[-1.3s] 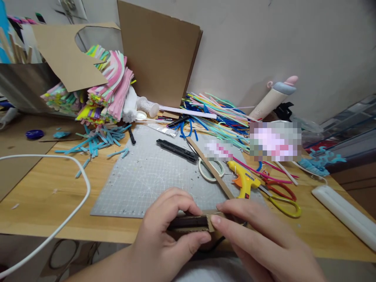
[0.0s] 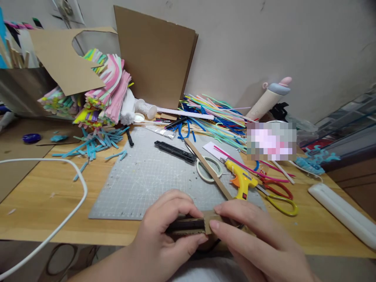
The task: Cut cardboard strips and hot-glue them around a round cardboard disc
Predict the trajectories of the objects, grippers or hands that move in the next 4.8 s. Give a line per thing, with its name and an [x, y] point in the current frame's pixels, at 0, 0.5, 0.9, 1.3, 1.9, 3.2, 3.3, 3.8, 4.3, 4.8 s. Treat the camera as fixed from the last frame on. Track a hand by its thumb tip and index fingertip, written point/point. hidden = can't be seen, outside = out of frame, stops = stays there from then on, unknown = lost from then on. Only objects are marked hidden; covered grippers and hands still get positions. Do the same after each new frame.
round cardboard disc: [188, 227] [187, 228] [188, 230] [188, 230] [185, 224] [198, 232] [196, 234] [195, 235] [201, 237] [199, 238]
long cardboard strip: [213, 220] [211, 220] [210, 221] [210, 222] [208, 218] [216, 213] [211, 214] [206, 216] [209, 217] [209, 220]
left hand: [205, 233]/[203, 223] [206, 236]/[203, 223] [206, 236]/[203, 226] [207, 237]/[203, 227] [202, 225]/[199, 218] [179, 222]/[190, 221] [173, 223]/[183, 222] [167, 225]/[176, 226] [170, 225]/[195, 222] [167, 228]/[200, 225]
right hand: [235, 237]/[215, 231] [231, 233]/[211, 227] [229, 234]/[212, 231] [229, 235]/[211, 229] [237, 227]/[208, 220] [227, 219]/[217, 214] [225, 219]/[215, 216] [218, 219]/[208, 220] [224, 221]/[209, 227] [227, 225]/[214, 229]

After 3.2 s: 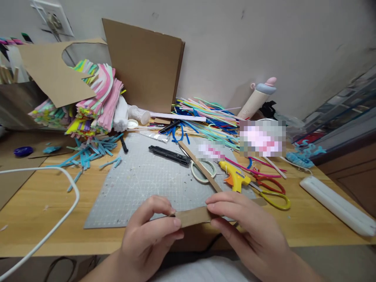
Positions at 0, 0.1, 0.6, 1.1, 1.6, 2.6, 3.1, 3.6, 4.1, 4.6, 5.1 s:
round cardboard disc: [189, 233] [187, 235] [186, 237] [192, 238] [191, 239] [193, 239] [196, 223] [198, 213] [198, 211] [197, 210] [200, 208]
long cardboard strip: [206, 214] [202, 215] [197, 217] [200, 218] [200, 221] [203, 223] [232, 228] [230, 217] [228, 215] [230, 216] [232, 215]
left hand: [172, 225]/[181, 224] [167, 226]/[174, 225] [160, 229]/[167, 230] [164, 229]/[185, 224] [162, 232]/[192, 227] [165, 233]/[188, 229] [183, 244]/[202, 234] [194, 234]/[214, 220] [196, 235]/[211, 221] [194, 226]/[211, 220] [190, 227]/[209, 214]
right hand: [217, 219]/[207, 214] [215, 219]/[205, 216] [209, 219]/[197, 222] [214, 221]/[200, 228] [217, 224]/[204, 229] [223, 232]/[212, 224] [214, 147]/[213, 147] [193, 149]/[193, 145] [175, 146]/[174, 141] [210, 142]/[210, 139] [249, 158]/[249, 156]

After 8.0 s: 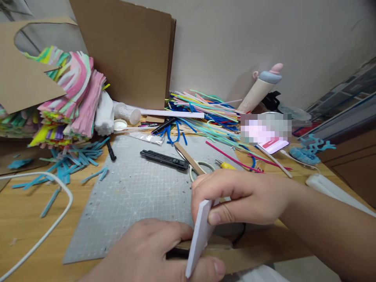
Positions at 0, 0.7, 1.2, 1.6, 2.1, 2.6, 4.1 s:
round cardboard disc: [210, 244] [201, 248] [202, 240] [201, 241] [199, 242] [201, 239] [202, 239]
long cardboard strip: [247, 258] [243, 262] [241, 253] [230, 254] [219, 256] [225, 254] [231, 252]
small white foam board piece: [199, 237] [210, 238] [217, 144] stops
left hand: [206, 271]/[219, 265] outside/[221, 267] outside/[216, 261] unknown
right hand: [207, 226]/[200, 234] [215, 223]/[211, 234] [216, 139]/[213, 128] [203, 248]/[206, 241] [204, 230]/[212, 244] [211, 233]/[215, 243] [214, 214]/[220, 225]

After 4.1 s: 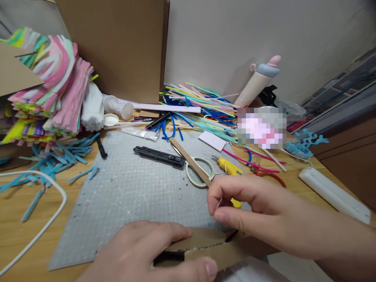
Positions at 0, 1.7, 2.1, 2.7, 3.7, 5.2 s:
round cardboard disc: [199, 240] [200, 255] [198, 242] [191, 235] [209, 247] [217, 244]
long cardboard strip: [229, 252] outside [223, 215] [223, 188] [251, 159] [270, 171]
right hand: [211, 213]/[218, 225] outside/[226, 249] [228, 229]/[221, 227] unknown

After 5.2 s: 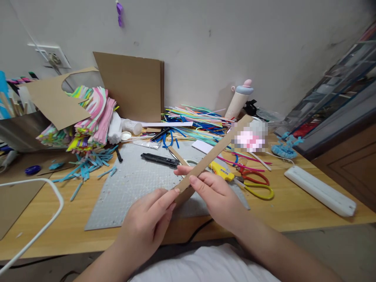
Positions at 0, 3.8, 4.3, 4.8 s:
round cardboard disc: [182, 196] [173, 200] stops
long cardboard strip: [213, 154] [225, 208] [223, 207] [223, 205]
yellow hot glue gun: [222, 172] [229, 157] [231, 156] [255, 184]
left hand: [168, 206]/[180, 193] [165, 217]/[167, 200] stops
right hand: [189, 175]/[176, 171] [221, 151]/[221, 157] [221, 160]/[227, 166] [248, 178]/[246, 196]

